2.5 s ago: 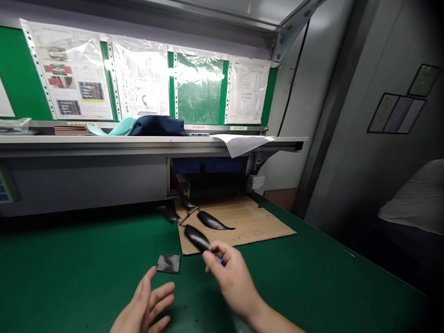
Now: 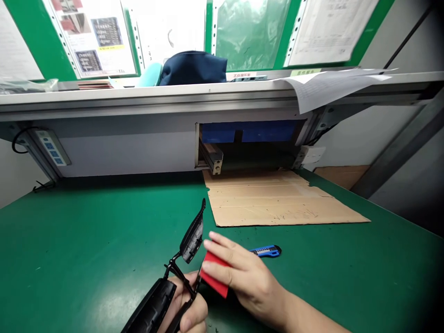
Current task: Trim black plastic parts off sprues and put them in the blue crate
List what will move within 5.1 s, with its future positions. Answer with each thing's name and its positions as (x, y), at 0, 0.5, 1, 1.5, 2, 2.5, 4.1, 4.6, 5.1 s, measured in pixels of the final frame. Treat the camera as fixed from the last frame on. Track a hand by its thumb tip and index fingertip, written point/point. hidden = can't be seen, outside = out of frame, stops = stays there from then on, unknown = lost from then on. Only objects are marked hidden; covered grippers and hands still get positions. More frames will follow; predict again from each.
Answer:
red and grey sanding pad: (216, 274) (219, 278) (214, 297) (229, 246) (220, 257) (230, 261) (218, 266) stops
black plastic sprue: (180, 276) (182, 280) (182, 283) (184, 282) (184, 286) (180, 286) (208, 295) (196, 264) (200, 255)
small black plastic shells: hidden hidden hidden hidden hidden hidden hidden (256, 234) (226, 257)
left hand: (199, 272)/(185, 320) (200, 275)/(182, 325) (203, 274)/(189, 321) (195, 266)/(212, 282) (198, 268)/(217, 269) (196, 271)/(211, 269) unknown
right hand: (223, 287)/(200, 274) (230, 283)/(204, 270) (228, 284)/(205, 272) (225, 253)/(219, 260) (230, 258)/(211, 249) (231, 261)/(215, 263) (211, 306)/(217, 292) (237, 239)/(235, 239) (220, 269)/(222, 253)

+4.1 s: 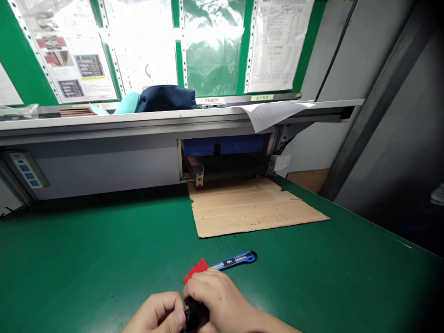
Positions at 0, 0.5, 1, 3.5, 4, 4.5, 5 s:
blue utility knife: (233, 261) (233, 261) (233, 261) (233, 261) (233, 261) (233, 261) (220, 248)
black plastic sprue: (186, 310) (170, 278) (176, 269) (144, 271) hidden hidden hidden
small black plastic shells: hidden (225, 241) (203, 268) hidden hidden (165, 302) (165, 303)
right hand: (189, 322)/(194, 305) (209, 248)/(208, 248) (198, 281)/(199, 264) unknown

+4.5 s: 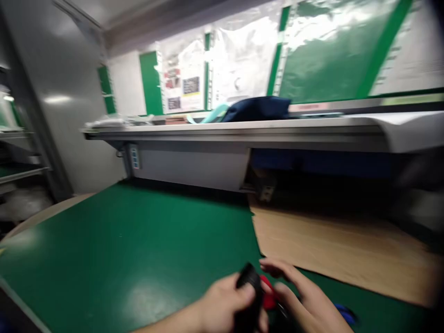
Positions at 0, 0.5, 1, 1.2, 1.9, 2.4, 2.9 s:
blue utility knife: (343, 314) (305, 282) (318, 296) (321, 295) (330, 313) (285, 322) (320, 297)
small black plastic shells: (248, 298) (243, 298) (251, 321) (259, 328) outside (261, 330) (247, 313)
left hand: (251, 282)/(267, 288) (243, 268)/(247, 259) (269, 305)/outside (273, 313)/outside (277, 326)/outside (277, 316)/outside (254, 285)/(252, 282)
right hand: (277, 278)/(268, 265) (304, 278)/(304, 282) (290, 302)/(266, 296) (281, 332)/(271, 300) (275, 322)/(286, 330) (286, 326)/(290, 328) (268, 319)/(269, 298)

